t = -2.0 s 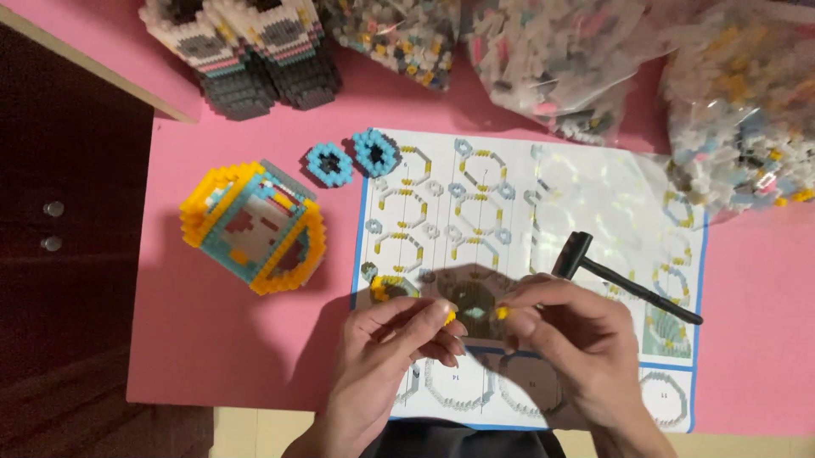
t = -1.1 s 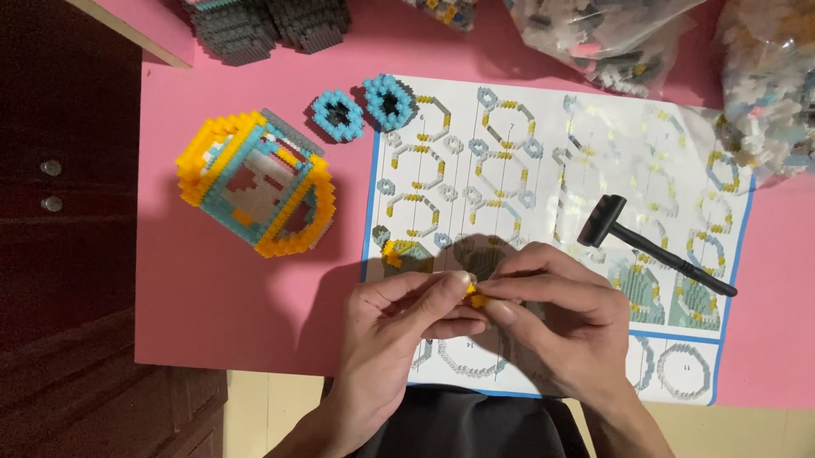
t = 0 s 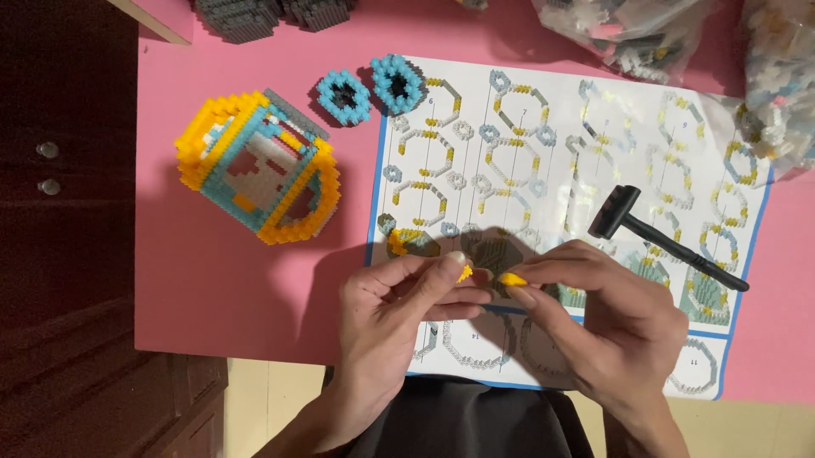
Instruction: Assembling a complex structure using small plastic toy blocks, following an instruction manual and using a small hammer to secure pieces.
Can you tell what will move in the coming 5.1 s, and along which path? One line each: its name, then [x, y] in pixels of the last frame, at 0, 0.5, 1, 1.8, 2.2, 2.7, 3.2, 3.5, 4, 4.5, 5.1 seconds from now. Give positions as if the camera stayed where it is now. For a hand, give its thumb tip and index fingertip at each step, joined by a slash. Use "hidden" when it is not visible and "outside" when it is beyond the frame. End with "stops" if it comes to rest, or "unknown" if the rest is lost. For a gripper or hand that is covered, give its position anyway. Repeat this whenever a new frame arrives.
small yellow block piece: [511, 279] [546, 296] [526, 299] [542, 343] [536, 332] [490, 293] [481, 282] [477, 285] [477, 279] stops
right hand: [519, 294]/[524, 270] [541, 313]/[548, 294] [541, 297]/[536, 268] [564, 329]/[477, 282] [567, 333]/[507, 281] [509, 296]/[496, 284] [501, 289]/[489, 275] [497, 287]/[485, 272] [493, 284]/[479, 267] [496, 286]/[486, 264] [493, 282]/[485, 261]

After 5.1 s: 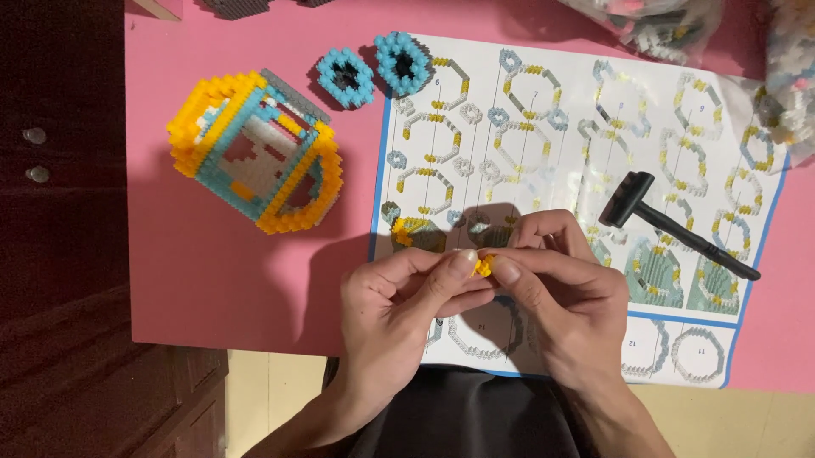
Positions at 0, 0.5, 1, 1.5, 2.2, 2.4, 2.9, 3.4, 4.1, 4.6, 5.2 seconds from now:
small black hammer: [671, 226] [671, 226] [671, 226] [671, 226] [671, 226] [671, 226] [671, 226] [671, 226] [671, 226] [673, 240] [553, 287]
small yellow block piece: [479, 266] [478, 266] [472, 265] [473, 264] [471, 261] [477, 257] [499, 255] [491, 236] stops
small yellow block piece: [486, 267] [486, 268] [481, 266] [482, 265] [478, 261] [483, 261] [512, 255] [504, 239] stops
left hand: [457, 259]/[475, 261] [457, 262]/[475, 259] [451, 262]/[470, 260] [451, 259]/[471, 257] [450, 261]/[466, 253] [455, 263]/[469, 244] [494, 286]/[479, 245] [486, 287]/[471, 272] [491, 308]/[491, 247] [489, 301]/[490, 243] [487, 299]/[486, 248]
right hand: [502, 272]/[494, 250] [502, 273]/[494, 252] [497, 271]/[490, 251] [497, 269]/[490, 249] [491, 266]/[485, 247] [494, 266]/[489, 244] [531, 264]/[528, 248] [565, 260]/[567, 240] [706, 262]/[733, 229] [700, 311]/[709, 309] [582, 333]/[591, 332]

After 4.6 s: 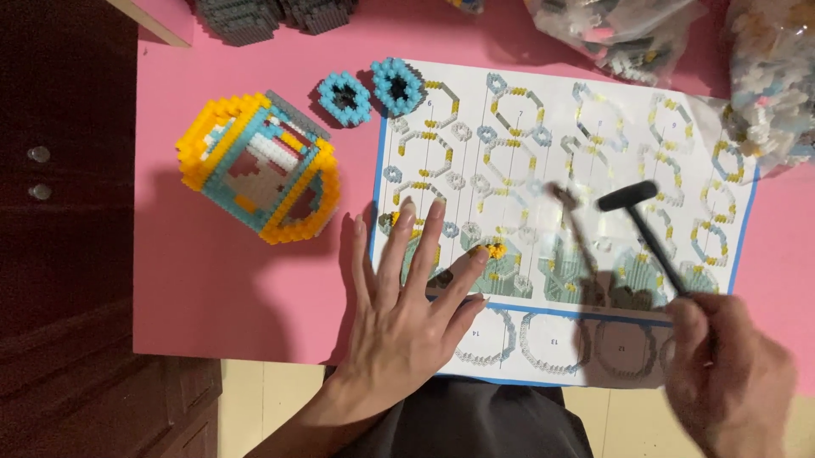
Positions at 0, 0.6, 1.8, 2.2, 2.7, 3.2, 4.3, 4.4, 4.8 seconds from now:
small black hammer: [653, 247] [543, 294] [570, 285] [552, 299] [560, 291] [534, 291] [456, 263] [452, 262] [602, 202]
left hand: [482, 307]/[482, 251] [481, 305]/[479, 257] [485, 307]/[491, 249] [485, 306]/[476, 251] [477, 307]/[486, 276] [480, 307]/[463, 284] [412, 310]/[410, 293] [411, 311]/[410, 291] [398, 279]/[384, 260]
right hand: [683, 315]/[692, 313] [573, 339]/[582, 337] [587, 334]/[590, 342] [575, 338]/[580, 341] [583, 336]/[589, 342] [564, 337]/[568, 340] [491, 301]/[500, 297] [486, 301]/[494, 300] [614, 257]/[614, 267]

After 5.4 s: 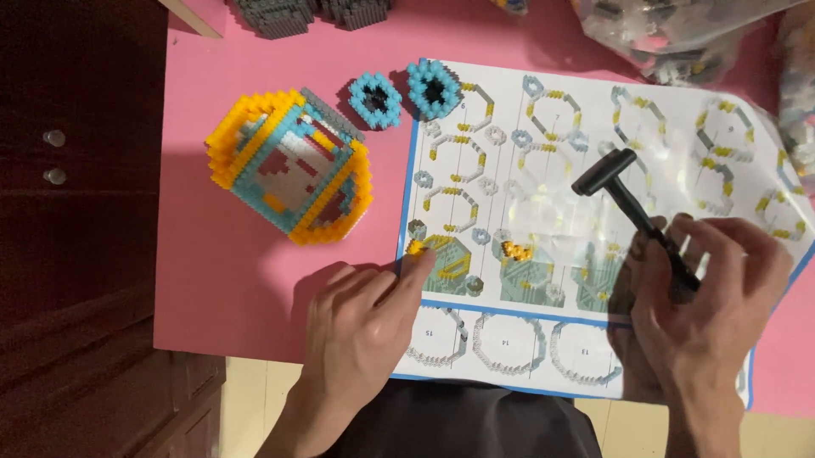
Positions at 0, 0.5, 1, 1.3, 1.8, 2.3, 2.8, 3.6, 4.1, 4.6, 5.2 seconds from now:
small yellow block piece: [511, 249] [498, 250] [485, 266] [481, 266] [475, 264] [457, 274] [473, 277] [470, 261] [466, 268] stops
small yellow block piece: [525, 253] [511, 256] [496, 259] [491, 261] [484, 257] hidden hidden hidden [475, 260] stops
yellow block cluster: [416, 247] [415, 254] [411, 235] [413, 234] [425, 240] hidden hidden [458, 271] [413, 243] [401, 244] [408, 246]
left hand: [409, 283]/[426, 250] [422, 271]/[403, 245] [421, 250]/[391, 223] [419, 249]/[395, 223] [427, 254]/[403, 227] [447, 272]/[426, 236] [456, 283]/[446, 242] [456, 278]/[470, 263] [421, 252]/[422, 241] [406, 254]/[406, 250] [408, 252]/[408, 249]
right hand: [661, 257]/[684, 248] [499, 267]/[514, 239] [482, 289]/[516, 237] [485, 277]/[505, 241] [486, 263]/[504, 239] [459, 252]/[465, 233] [488, 271]/[483, 259] [503, 264]/[503, 239] outside outside outside

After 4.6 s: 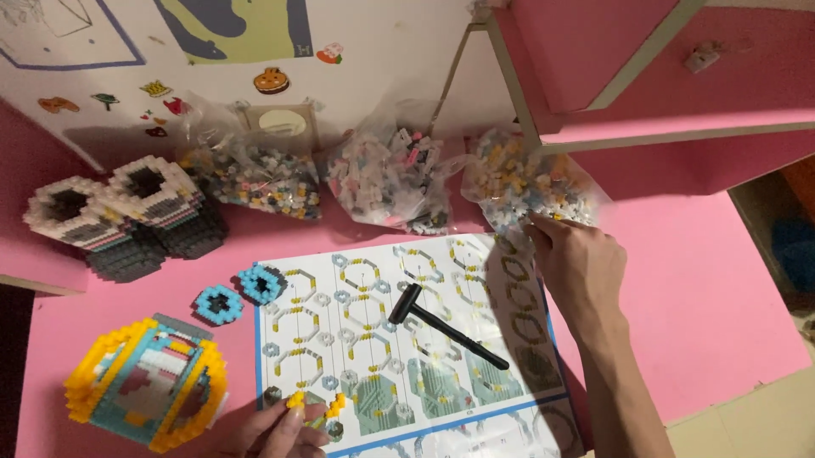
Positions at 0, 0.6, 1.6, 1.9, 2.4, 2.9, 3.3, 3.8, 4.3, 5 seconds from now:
yellow block cluster: [295, 401] [300, 401] [309, 444] [289, 429] [287, 406] [295, 407] [294, 405] [298, 431] stops
tiny white block: hidden hidden [406, 442] [366, 420] [364, 391] [347, 399] [335, 405] [325, 414] [324, 415] [319, 416]
left hand: [295, 410]/[299, 406] [294, 408]/[298, 404] outside/[316, 443] [279, 449]/[290, 424] [279, 423]/[295, 400] [285, 416]/[302, 398] [278, 415]/[302, 397] [280, 414]/[316, 421] stops
right hand: [529, 229]/[532, 219] [534, 226]/[533, 217] [419, 445]/[419, 429] [376, 436]/[362, 419] [376, 401]/[364, 386] [361, 396]/[351, 390] [346, 402]/[335, 394] [340, 405]/[330, 402] [339, 404]/[332, 400] [333, 405]/[327, 400]

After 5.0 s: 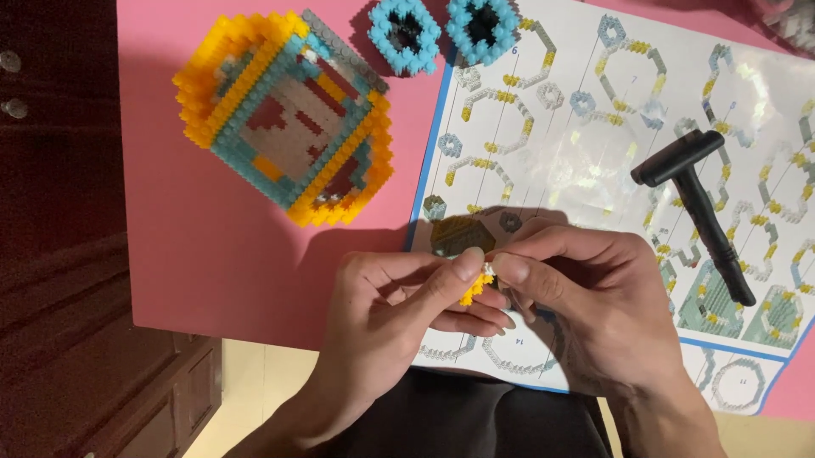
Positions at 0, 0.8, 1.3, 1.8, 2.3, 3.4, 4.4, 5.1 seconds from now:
small black hammer: [700, 214] [700, 214] [700, 214] [700, 214] [700, 214] [709, 225] [559, 277] [505, 260]
yellow block cluster: [475, 288] [474, 285] [478, 288] [492, 278] hidden [449, 227] [450, 240] [445, 247]
tiny white block: [489, 268] [487, 266] [490, 270] hidden hidden hidden [455, 227] hidden
left hand: [466, 259]/[493, 277] [464, 255]/[495, 274] [469, 259]/[500, 271] [471, 269]/[498, 267] [483, 294]/[499, 282] [499, 286]/[466, 220] [455, 256]/[434, 236] [434, 276]/[434, 261]
right hand: [515, 266]/[505, 254] [513, 266]/[501, 255] [516, 271]/[504, 253] [524, 274]/[512, 262] [526, 287]/[507, 278] [723, 276]/[749, 242] [604, 321]/[595, 347] [544, 306]/[555, 300]

